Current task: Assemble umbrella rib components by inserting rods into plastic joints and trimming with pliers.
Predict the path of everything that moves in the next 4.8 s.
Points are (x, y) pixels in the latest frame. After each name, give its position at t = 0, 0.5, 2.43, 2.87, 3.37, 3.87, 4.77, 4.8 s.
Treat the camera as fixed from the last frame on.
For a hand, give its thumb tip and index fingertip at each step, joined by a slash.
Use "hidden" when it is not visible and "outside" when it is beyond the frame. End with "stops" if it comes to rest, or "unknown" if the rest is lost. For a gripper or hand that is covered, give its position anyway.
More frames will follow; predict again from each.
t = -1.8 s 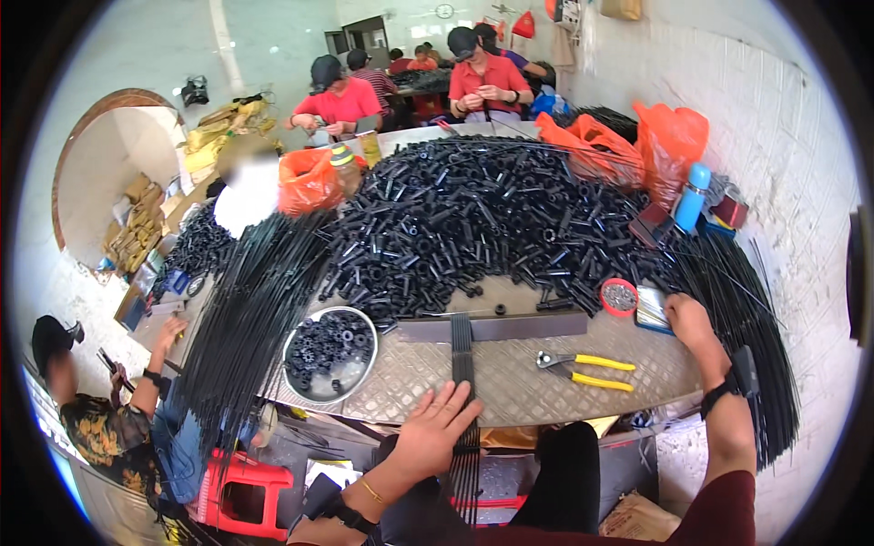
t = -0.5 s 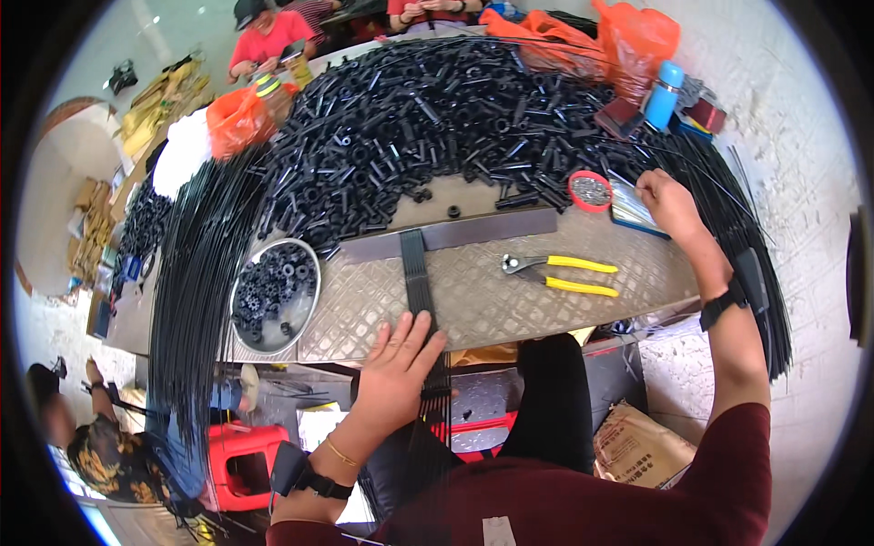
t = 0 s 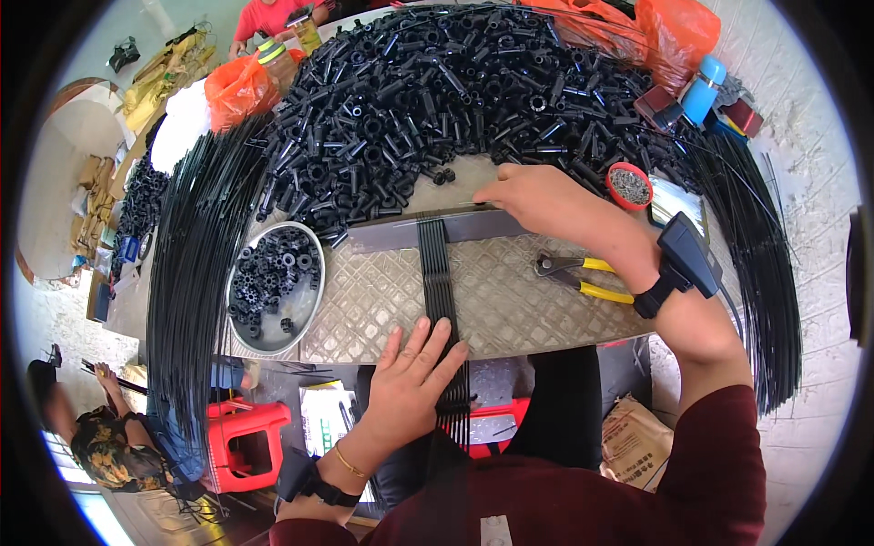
bundle of black umbrella ribs: (449, 362) (449, 362) (435, 367) (467, 355) (668, 344) (698, 312) (501, 450) (508, 444)
left hand: (460, 392)/(465, 349) (441, 387)/(462, 349) (456, 384)/(458, 335) (423, 307)/(460, 267) (454, 288)/(468, 269) (327, 427)/(318, 424) (528, 475)/(533, 480) (537, 473)/(539, 479)
right hand: (507, 204)/(487, 194) (481, 208)/(464, 205) (453, 468)/(407, 449) (485, 445)/(452, 445) (757, 459)/(756, 439) outside (561, 480)/(536, 437) (582, 474)/(564, 422)

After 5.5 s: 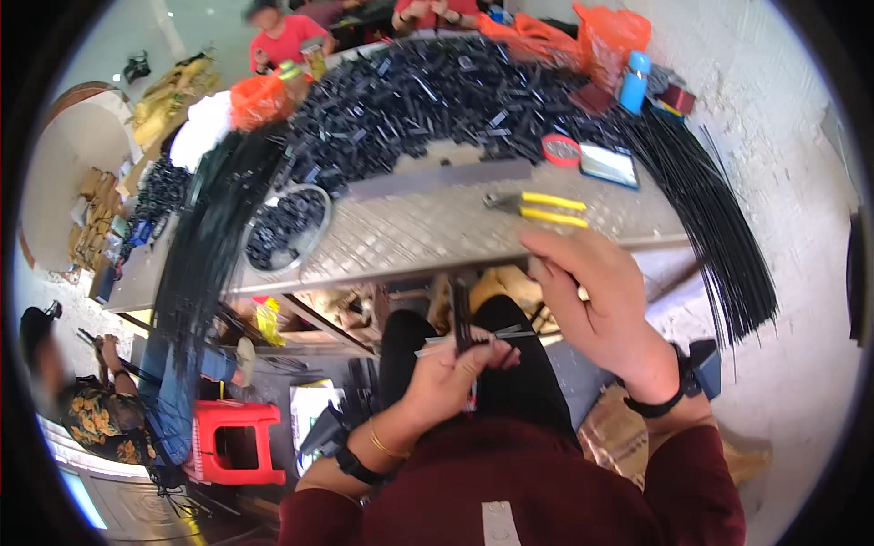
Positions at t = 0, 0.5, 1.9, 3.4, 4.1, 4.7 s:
bundle of black umbrella ribs: (463, 334) (459, 318) (466, 344) (505, 308) (501, 336) (494, 351)
thin metal wire: hidden hidden (450, 294) (508, 292) (515, 309) (500, 320)
long black plastic runner joint: hidden hidden hidden hidden (385, 122) (395, 148)
left hand: (487, 349)/(502, 351) (480, 319)/(494, 329) (460, 300)/(469, 308) (333, 144)/(326, 136) (392, 124)/(385, 122) (398, 164)/(389, 158)
right hand: (541, 274)/(524, 244) (489, 248)/(465, 216) (482, 305)/(480, 291) (496, 305)/(494, 321) (490, 336)/(481, 334) (482, 347)/(470, 350)

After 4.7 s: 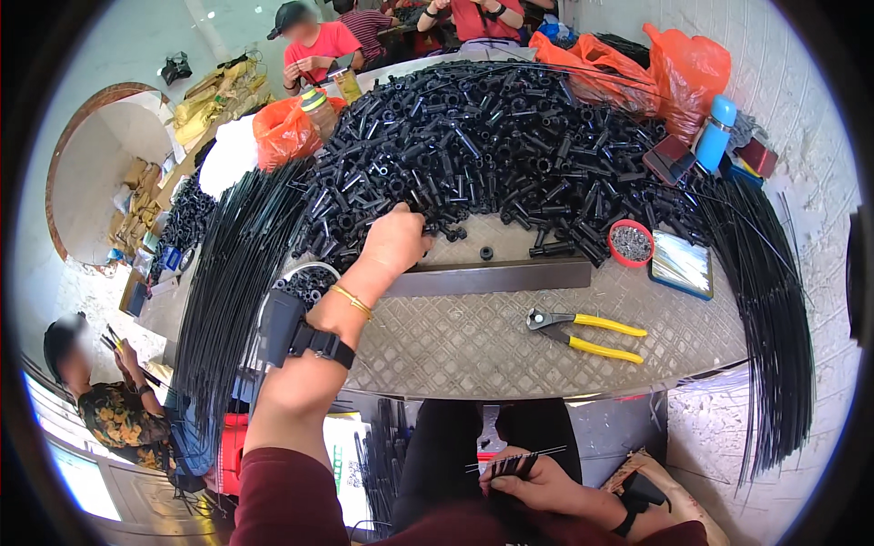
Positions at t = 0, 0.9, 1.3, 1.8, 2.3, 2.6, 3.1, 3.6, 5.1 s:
bundle of black umbrella ribs: (505, 489) (502, 489) (486, 485) (472, 496) (475, 489) (475, 488) (474, 488) (479, 487) (476, 475)
thin metal wire: (519, 456) (511, 448) (476, 411) (460, 420) (467, 409) (468, 409) (459, 418) (460, 429) (480, 415)
long black plastic runner joint: (418, 237) (438, 312) (398, 396) (388, 418) (396, 412) (397, 414) (392, 436) (389, 430) (421, 405)
short black plastic joint: hidden hidden (425, 395) (410, 416) (427, 409) (427, 410) (428, 420) (437, 423) (463, 408)
left hand: (427, 237)/(417, 227) (445, 321)/(448, 304) (426, 397)/(432, 389) (408, 420)/(402, 408) (421, 410)/(423, 404) (421, 416)/(423, 404) (439, 450)/(436, 420) (439, 449)/(443, 402) (441, 441)/(454, 388)
right hand: (493, 485)/(481, 482) (491, 478)/(485, 478) (470, 460)/(470, 465) (450, 469)/(452, 470) (454, 460)/(460, 467) (455, 462)/(455, 463) (450, 464)/(454, 470) (457, 467)/(457, 466) (470, 448)/(459, 433)

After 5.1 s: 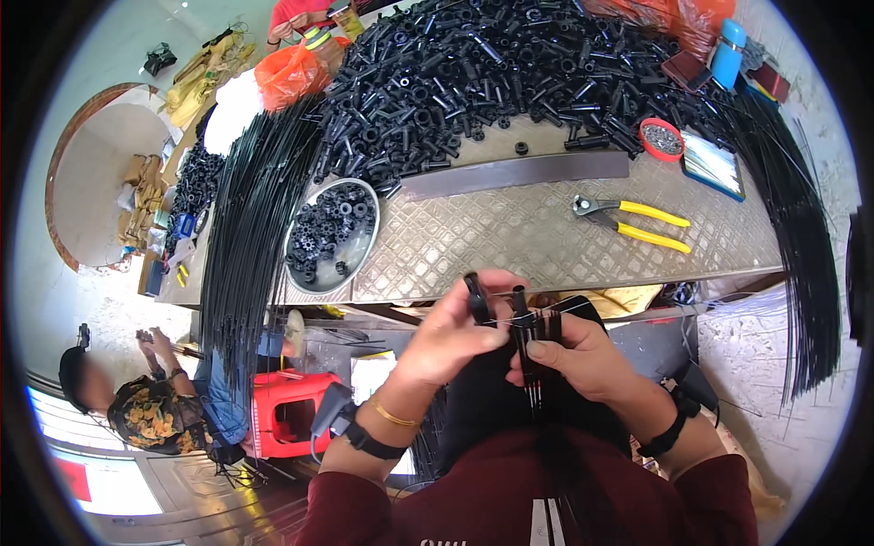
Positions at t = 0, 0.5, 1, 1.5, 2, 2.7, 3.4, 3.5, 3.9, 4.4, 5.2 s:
bundle of black umbrella ribs: (541, 379) (533, 380) (531, 381) (533, 381) (534, 385) (545, 390) (535, 378) (516, 380) (494, 390) stops
thin metal wire: (539, 308) (509, 312) (502, 312) (509, 322) (514, 326) (537, 328) (533, 322) (532, 321) (514, 345) (493, 330) hidden
long black plastic runner joint: (478, 299) (467, 255) (483, 277) (473, 288) (460, 306) (483, 318) (502, 264) (489, 274) (455, 309) (443, 318) (443, 306)
short black plastic joint: (520, 303) (490, 299) (500, 315) hidden hidden hidden hidden hidden hidden hidden hidden
left hand: (505, 337)/(511, 280) (468, 266)/(483, 241) (491, 299)/(501, 278) (476, 355)/(473, 255) (487, 359)/(479, 315) (504, 373)/(512, 327) (502, 399)/(512, 378) (492, 355)/(484, 321) (488, 355)/(469, 345) (484, 354)/(464, 336) (466, 355)/(466, 317)
right hand: (533, 346)/(517, 334) (511, 346)/(501, 343) (515, 347)/(503, 341) (513, 351)/(496, 346) (505, 369)/(499, 363) (523, 368)/(510, 373) (515, 335)/(501, 297) (506, 346)/(498, 303) (492, 374)/(486, 354) (481, 371)/(490, 371) (478, 357)/(484, 357)

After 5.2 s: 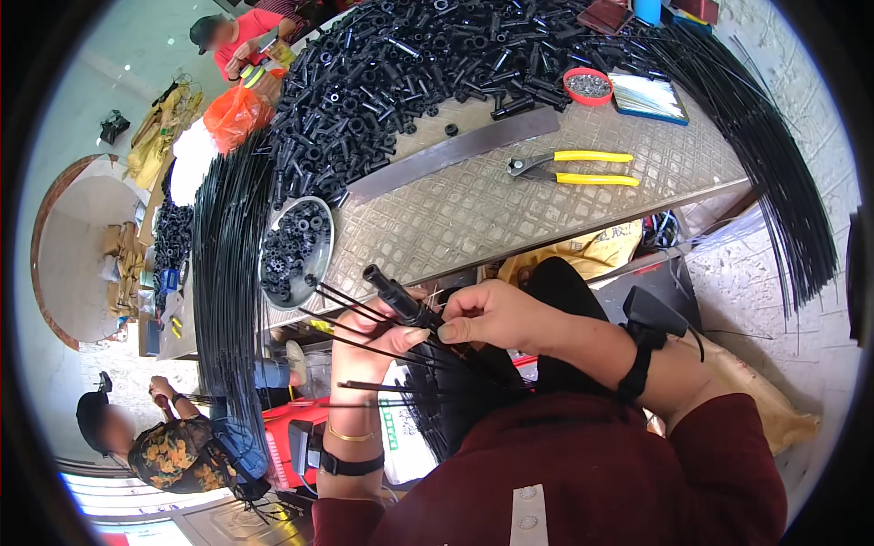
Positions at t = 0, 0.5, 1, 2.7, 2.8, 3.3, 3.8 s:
bundle of black umbrella ribs: (457, 366) (442, 369) (404, 398) (429, 526) (434, 526) (457, 530) (459, 543)
long black plastic runner joint: (393, 293) (401, 286) (358, 359) (427, 530) (432, 531) (450, 534) (455, 545)
left hand: (423, 334)/(414, 298) (411, 371)/(413, 309) (408, 388)/(388, 373) (437, 515)/(425, 519) (439, 514)/(428, 517) (464, 517)/(451, 521) (467, 530)/(457, 535)
right hand: (438, 335)/(447, 335) (441, 330)/(451, 328) (416, 395)/(417, 388) (445, 328)/(446, 324) (445, 328)/(446, 323) (446, 353)/(446, 336) (412, 369)/(416, 352)

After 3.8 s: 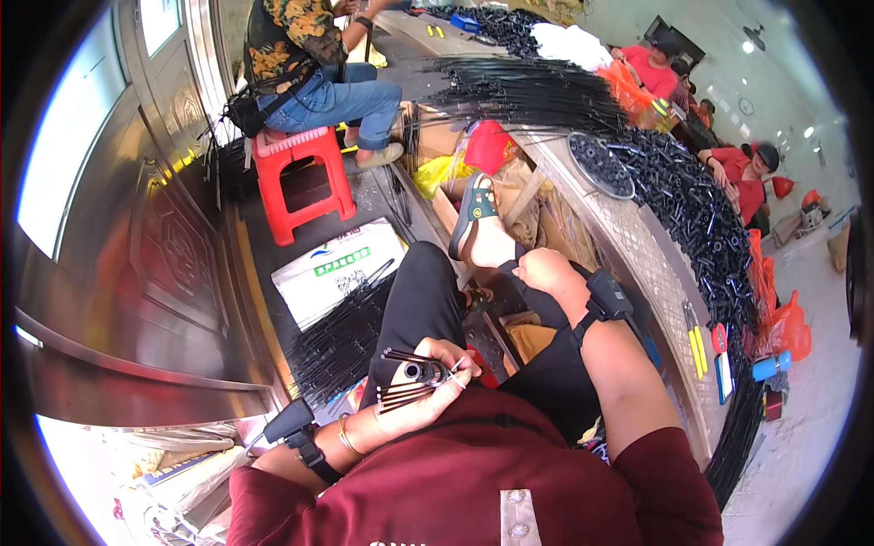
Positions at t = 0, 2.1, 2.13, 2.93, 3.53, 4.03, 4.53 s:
bundle of black umbrella ribs: (430, 375) (483, 310) (484, 310) (578, 300) (632, 289) (607, 293) (601, 290)
long black plastic runner joint: (421, 371) (465, 284) (466, 284) (582, 280) (638, 270) (612, 286) (604, 288)
yellow-handled pliers: (695, 341) (695, 341) (695, 341) (695, 341) (694, 349) (671, 311) (654, 308)
left hand: (467, 375)/(453, 366) (494, 300)/(487, 297) (494, 302)/(488, 299) (591, 301)/(596, 294) (638, 307)/(641, 294) (613, 321)/(626, 311) (613, 317)/(621, 306)
right hand: (518, 274)/(528, 274) (534, 312)/(532, 300) (542, 310)/(540, 297) (691, 389)/(701, 382) (689, 359)/(695, 356) (674, 330)/(675, 314) (664, 324)/(661, 314)

